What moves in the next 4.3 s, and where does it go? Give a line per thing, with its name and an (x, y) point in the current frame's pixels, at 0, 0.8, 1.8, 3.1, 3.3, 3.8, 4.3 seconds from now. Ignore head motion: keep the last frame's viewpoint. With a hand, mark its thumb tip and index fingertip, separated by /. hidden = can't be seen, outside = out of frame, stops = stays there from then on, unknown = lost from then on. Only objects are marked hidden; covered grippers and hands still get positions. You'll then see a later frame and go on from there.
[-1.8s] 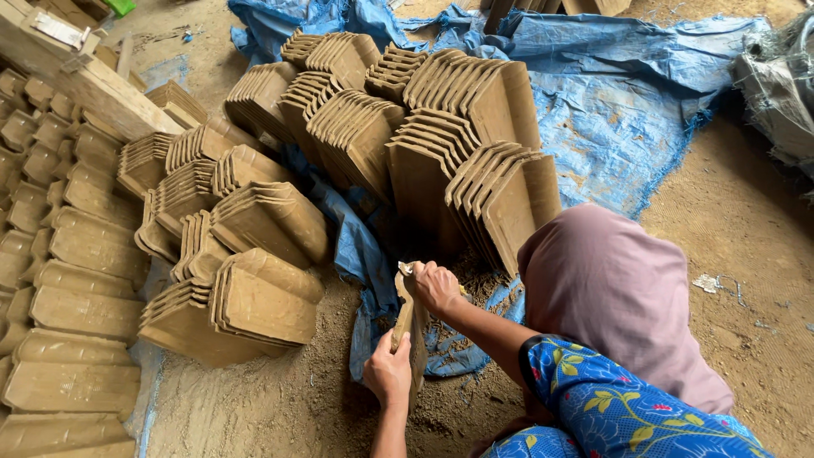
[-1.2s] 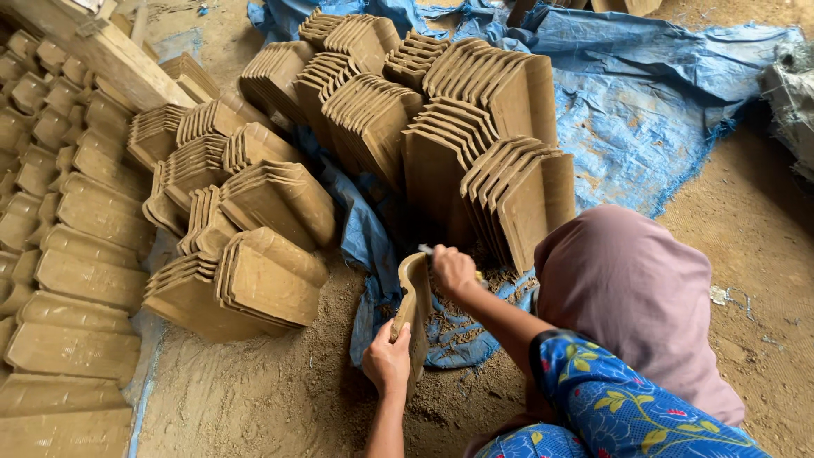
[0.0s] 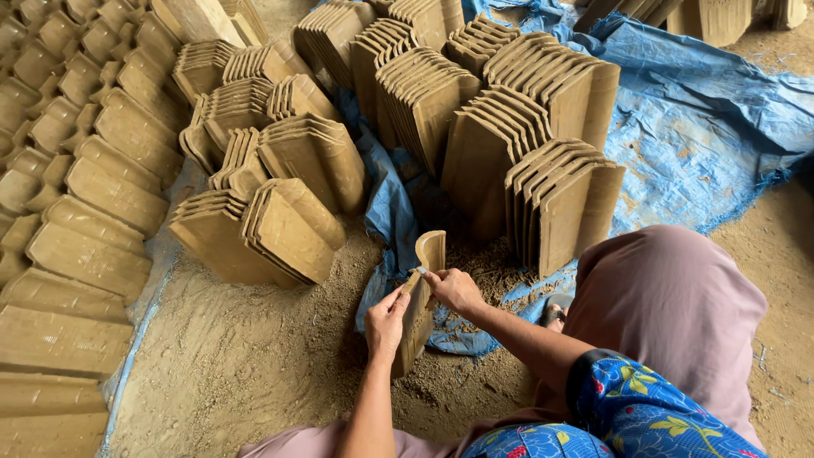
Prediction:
small trimming knife: (425, 274) (413, 289) (420, 268) (448, 277) (449, 271) (467, 226) (468, 251)
left hand: (407, 291)/(404, 284) (402, 297)/(398, 286) (405, 296)/(395, 281) (408, 312)/(397, 313) (373, 290)/(364, 286) (370, 316)/(373, 316) (384, 313)/(380, 314)
right hand: (425, 272)/(430, 291) (412, 286)/(429, 302) (417, 285)/(427, 282) (446, 278)/(439, 275) (442, 282)/(446, 286) (460, 246)/(453, 245) (467, 258)/(466, 272)

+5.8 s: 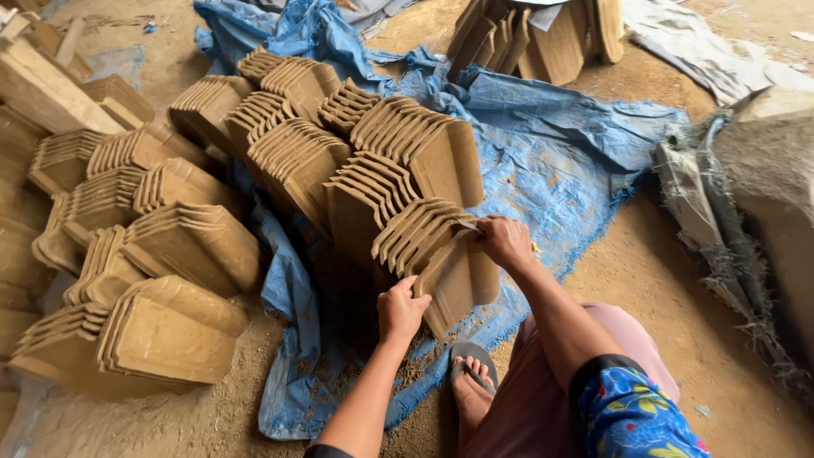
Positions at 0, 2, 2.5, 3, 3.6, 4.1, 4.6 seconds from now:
small trimming knife: (481, 228) (186, 290) (159, 286) (151, 284) (172, 323) (245, 296) (295, 347)
clay roof tile: (181, 331) (181, 331) (184, 340) (184, 330) (203, 342) (258, 346) (286, 356)
right hand: (477, 236)/(486, 238) (178, 292)/(192, 291) (158, 287)/(159, 285) (150, 284)/(159, 281) (176, 322)/(179, 317) (245, 307)/(255, 300) (289, 355)/(300, 358)

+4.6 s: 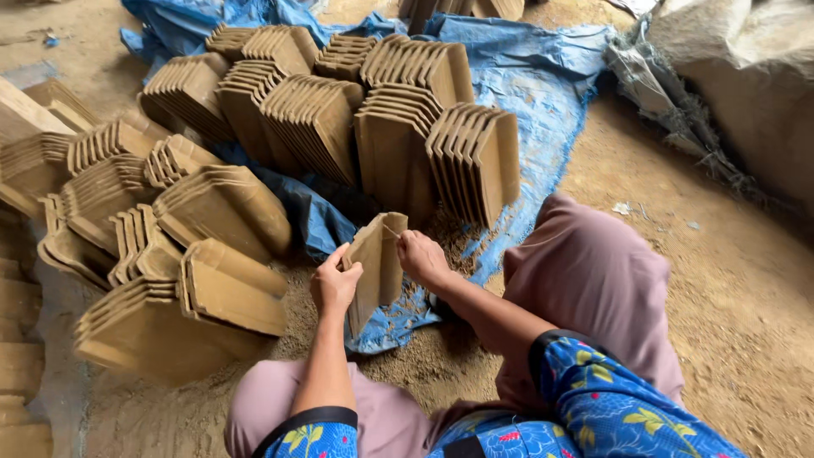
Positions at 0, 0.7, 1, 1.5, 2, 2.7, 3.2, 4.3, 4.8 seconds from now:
small trimming knife: (401, 238) (358, 270) (363, 253) (376, 234) (386, 221) (389, 210) (392, 206) (355, 266) (353, 270)
left hand: (356, 263)/(346, 246) (349, 276)/(334, 256) (350, 266)/(337, 246) (355, 265)/(342, 243) (368, 265)/(355, 243) (379, 263)/(363, 244) (371, 265)/(352, 248) (350, 272)/(341, 256) (348, 277)/(339, 261)
right hand: (399, 245)/(406, 248) (372, 274)/(372, 269) (380, 259)/(376, 255) (389, 245)/(386, 241) (401, 230)/(398, 228) (400, 219)/(399, 220) (387, 211)/(392, 219) (354, 264)/(373, 284) (348, 272)/(370, 292)

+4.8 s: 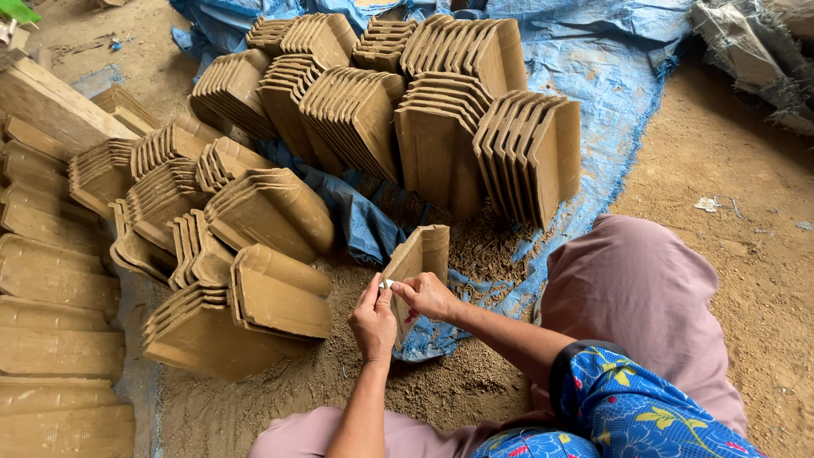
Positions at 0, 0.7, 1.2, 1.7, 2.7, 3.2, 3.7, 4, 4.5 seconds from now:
small trimming knife: (393, 285) (426, 232) (412, 251) (405, 260) (430, 264) (432, 226) (474, 217) (450, 222) (450, 234)
clay roof tile: (417, 277) (415, 279) (417, 273) (418, 274) (412, 279) (428, 278) (433, 271) (428, 275) (421, 283)
left hand: (388, 291)/(378, 274) (392, 283)/(383, 267) (392, 283)/(383, 268) (390, 281)/(381, 267) (388, 279)/(376, 266) (413, 281)/(400, 269) (425, 286)/(412, 275) (414, 285)/(403, 273) (400, 291)/(395, 264)
right hand: (388, 288)/(411, 308) (426, 232)/(421, 253) (414, 247)/(412, 272) (407, 256)/(407, 285) (418, 254)/(414, 255) (441, 228)/(444, 232) (485, 228)/(479, 225) (449, 228)/(451, 215) (463, 249)/(452, 235)

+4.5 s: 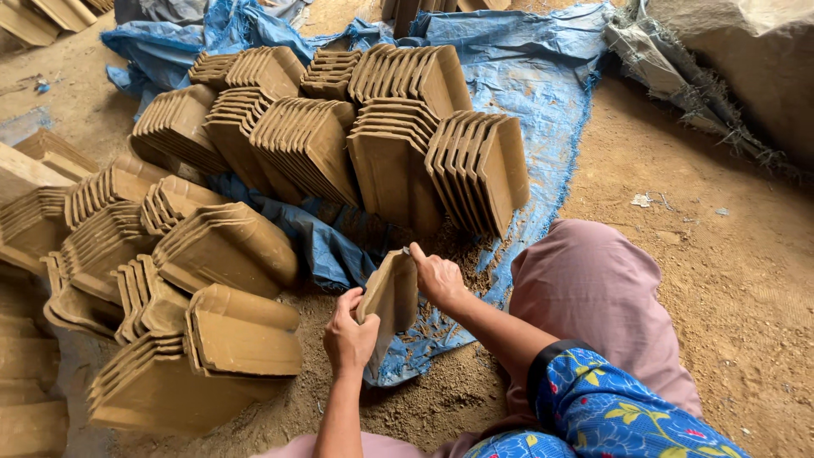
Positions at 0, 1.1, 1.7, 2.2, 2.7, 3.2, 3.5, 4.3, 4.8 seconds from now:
small trimming knife: (412, 253) (415, 278) (407, 286) (399, 291) (401, 285) (395, 302) (395, 298) (425, 287) (377, 313)
clay roof tile: (388, 305) (378, 313) (380, 316) (381, 317) (383, 317) (377, 320) (378, 320) (375, 319) (368, 326)
left hand: (368, 316)/(360, 290) (345, 327)/(342, 301) (386, 307)/(363, 312) (388, 310)/(366, 314) (391, 312)/(369, 315) (377, 322)/(361, 313) (370, 321)/(359, 315) (355, 322)/(356, 315) (308, 350)/(323, 331)
right hand: (426, 266)/(414, 254) (418, 288)/(419, 289) (418, 294)/(416, 301) (410, 283)/(409, 300) (410, 289)/(404, 290) (403, 308)/(407, 315) (410, 302)/(407, 309) (428, 284)/(433, 293) (392, 320)/(391, 322)

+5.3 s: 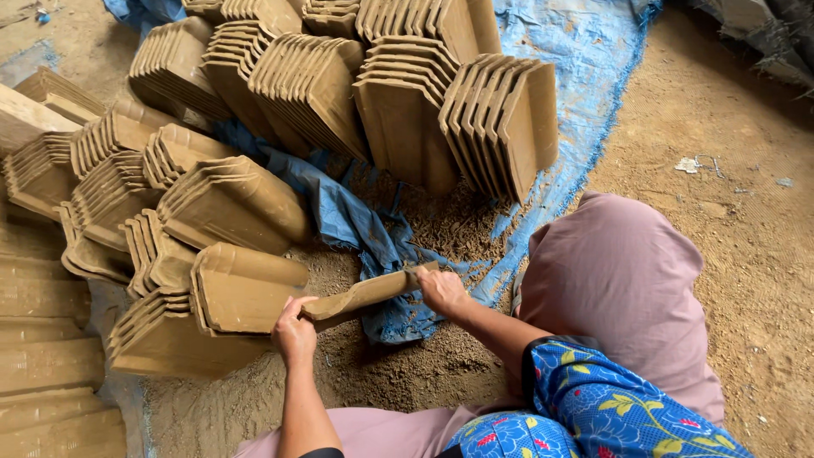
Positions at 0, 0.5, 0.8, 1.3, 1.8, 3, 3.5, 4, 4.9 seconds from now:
small trimming knife: (417, 276) (439, 274) (375, 292) (429, 276) (407, 267) (412, 263) (369, 271) (385, 263) (407, 281)
clay roof tile: (369, 296) (371, 299) (368, 302) (365, 302) (361, 303) (363, 290) (367, 288) (340, 302) (391, 275)
left hand: (299, 320)/(314, 302) (298, 321)/(317, 305) (299, 321)/(315, 305) (296, 325)/(309, 302) (295, 323)/(311, 302) (297, 320)/(310, 296) (301, 319)/(317, 293) (289, 310)/(298, 324) (377, 304)/(382, 298)
right hand: (422, 278)/(424, 284) (445, 273)/(447, 280) (386, 302)/(388, 301) (432, 277)/(438, 284) (399, 283)/(416, 277) (414, 259)/(412, 273) (370, 267)/(379, 294) (372, 290)/(396, 285) (387, 279)/(393, 287)

